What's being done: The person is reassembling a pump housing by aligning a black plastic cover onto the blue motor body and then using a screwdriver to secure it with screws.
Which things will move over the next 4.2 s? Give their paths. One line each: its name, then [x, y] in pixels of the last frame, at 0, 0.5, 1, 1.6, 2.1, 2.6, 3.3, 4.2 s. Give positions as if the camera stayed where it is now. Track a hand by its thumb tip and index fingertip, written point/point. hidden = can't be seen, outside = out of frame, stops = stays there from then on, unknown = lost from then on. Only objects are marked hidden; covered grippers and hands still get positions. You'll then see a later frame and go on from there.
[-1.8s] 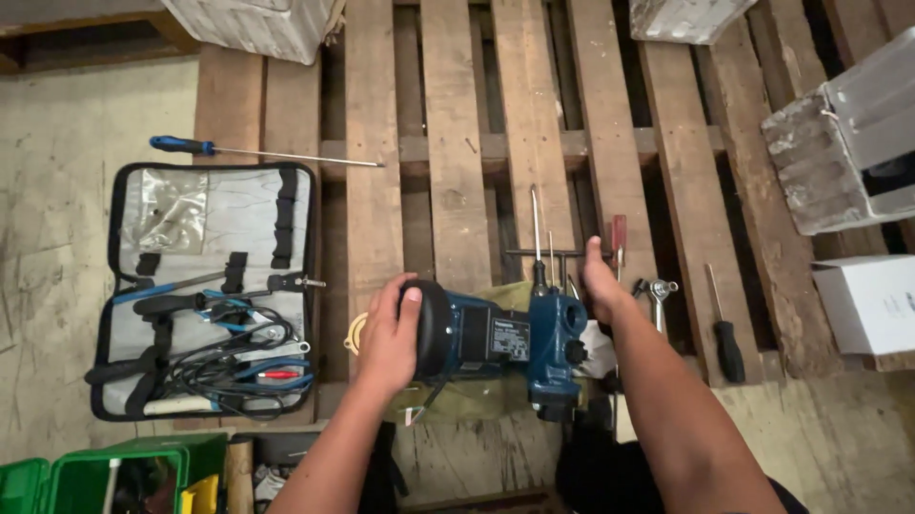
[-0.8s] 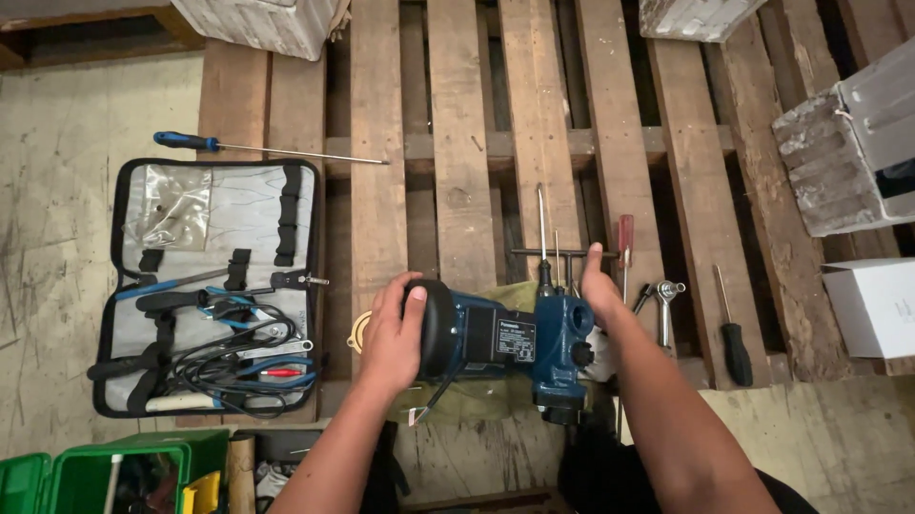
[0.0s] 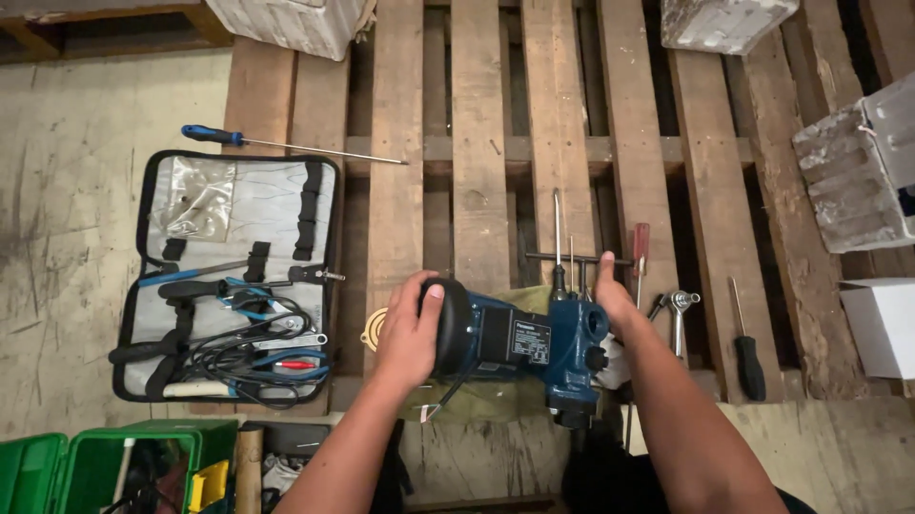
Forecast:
blue water pump with black cover: [515, 343] [516, 342] [515, 342] [510, 337] [499, 342] [499, 340] [490, 341] [492, 370]
left hand: [434, 288]/[436, 274] [435, 288]/[436, 275] [434, 288]/[437, 274] [431, 283]/[435, 273] [422, 282]/[430, 274] [423, 278]/[417, 287] [403, 280]/[410, 268] [478, 354]/[461, 304]
right hand: [606, 248]/[601, 294] [603, 248]/[599, 293] [610, 250]/[603, 291] [617, 277]/[619, 279] [586, 347]/[584, 336] [597, 290]/[591, 286] [542, 354]/[570, 307] [522, 418]/[533, 376]

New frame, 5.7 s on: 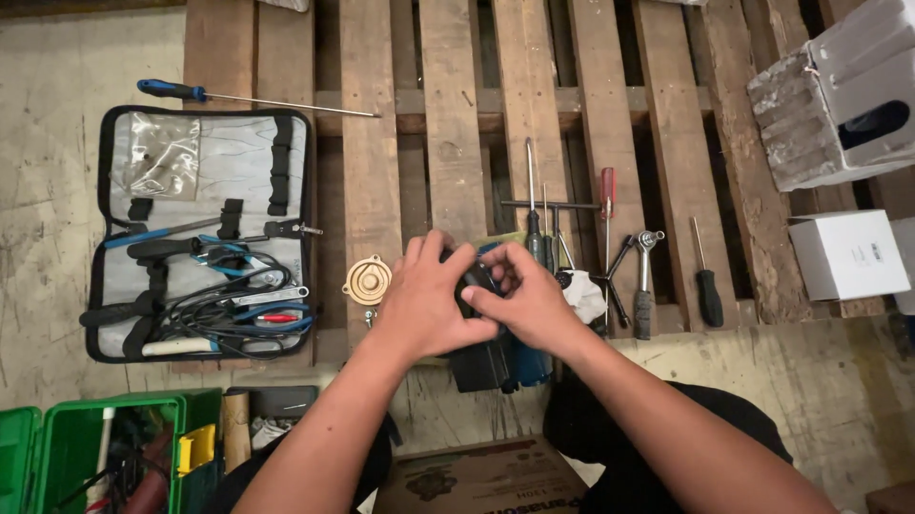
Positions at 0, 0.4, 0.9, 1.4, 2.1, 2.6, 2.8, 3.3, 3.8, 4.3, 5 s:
black-handled screwdriver: [705, 280] [705, 280] [705, 280] [705, 280] [711, 280] [739, 250] [759, 184] [609, 169] [585, 179] [579, 187] [589, 178]
left hand: [494, 324]/[466, 276] [499, 319]/[470, 276] [500, 317]/[475, 263] [499, 284]/[484, 267] [501, 301]/[477, 262] [491, 302]/[468, 256] [498, 307]/[469, 257] [481, 316]/[458, 264] [489, 313]/[469, 268] [497, 315]/[474, 268] [499, 313]/[477, 265]
right hand: [469, 295]/[487, 264] [476, 293]/[491, 265] [611, 241]/[609, 237] [641, 242]/[641, 238] [703, 282]/[706, 284] [724, 263]/[744, 274] [769, 187]/[793, 172] [613, 161]/[625, 142] [592, 162]/[600, 146] [601, 148]/[603, 165] [590, 146]/[590, 157]

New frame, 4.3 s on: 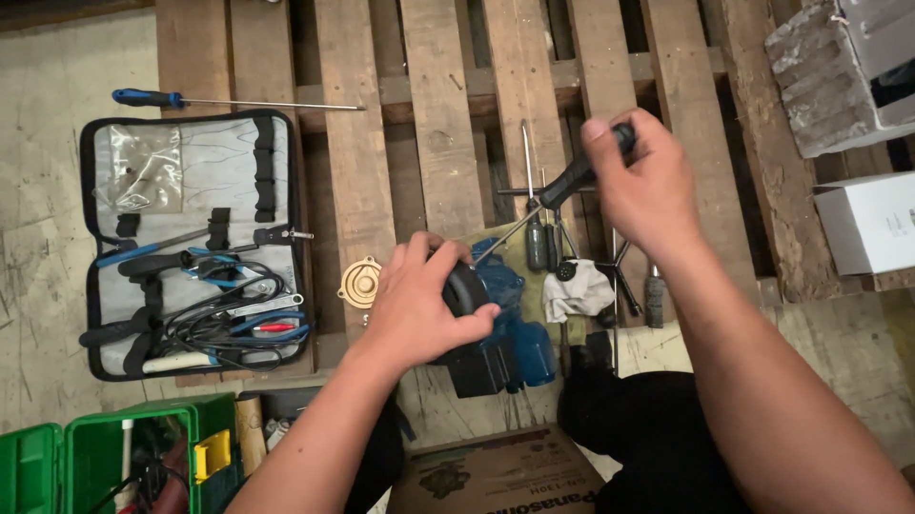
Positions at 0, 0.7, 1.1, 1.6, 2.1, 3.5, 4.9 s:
black-handled screwdriver: [560, 188] [565, 185] [563, 192] [563, 198] [565, 194] [536, 216] [569, 222]
right hand: [598, 127]/[602, 146] [585, 128]/[586, 139] [587, 145]/[583, 130] [585, 137]/[585, 144] [588, 133]/[586, 138] [589, 155]/[582, 133] [599, 157]/[607, 166]

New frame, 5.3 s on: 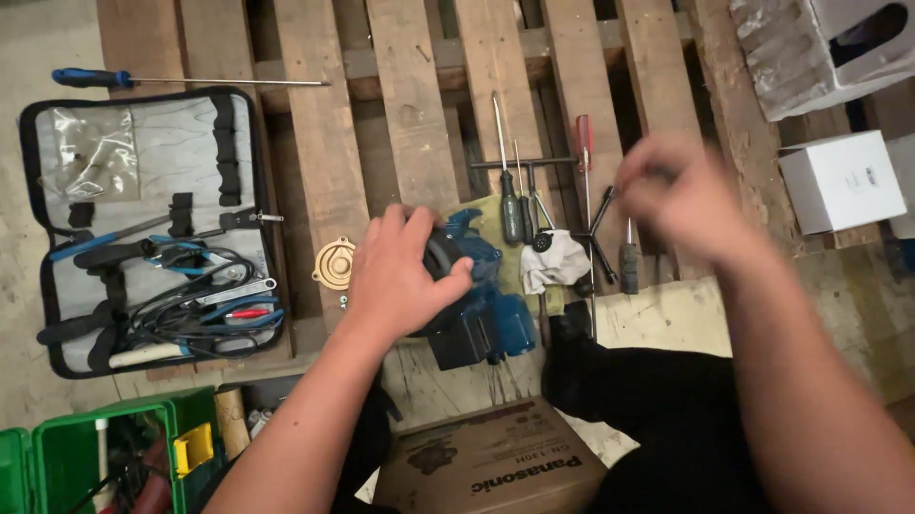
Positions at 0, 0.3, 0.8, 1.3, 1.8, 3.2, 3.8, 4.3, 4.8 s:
blue water pump with black cover: [470, 290] [469, 288] [457, 283] [455, 253] [454, 245] stops
black-handled screwdriver: [658, 174] [608, 392] [599, 287] [574, 223] [582, 238] [551, 169] [522, 174] [522, 174] [511, 174]
left hand: [466, 264]/[438, 233] [470, 260]/[431, 216] [400, 198]/[371, 234] [368, 198]/[351, 248] [371, 203]/[358, 235] [438, 267]/[420, 213] [443, 272]/[425, 219] stops
right hand: [631, 196]/[619, 184] [504, 347]/[518, 318] [534, 279]/[549, 273] [503, 203]/[534, 208] [495, 189]/[526, 184] [606, 89]/[574, 123] [550, 141]/[537, 149] [550, 139]/[539, 149] [532, 173]/[538, 146]

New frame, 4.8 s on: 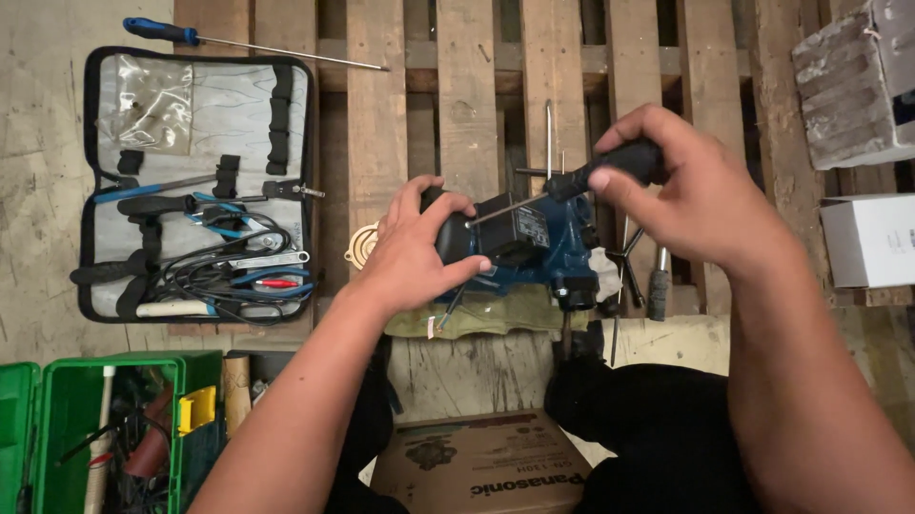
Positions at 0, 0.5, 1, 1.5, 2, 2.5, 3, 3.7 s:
blue water pump with black cover: [506, 246] [507, 245] [509, 243] [508, 243] [509, 243] [509, 237] [514, 239] [487, 259]
black-handled screwdriver: [576, 181] [577, 175] [576, 176] [575, 177] [574, 180] [740, 212] [652, 314] [615, 234]
left hand: [485, 266]/[473, 217] [485, 265]/[473, 215] [486, 263]/[472, 212] [485, 263]/[471, 214] [486, 263]/[472, 212] [489, 245]/[473, 197] [491, 229]/[459, 172] [439, 226]/[409, 236]
right hand: [599, 183]/[607, 158] [610, 181]/[619, 150] [606, 183]/[621, 150] [605, 179]/[620, 149] [601, 178]/[619, 162] [722, 165]/[726, 151] [560, 275]/[589, 238] [533, 188]/[550, 198]

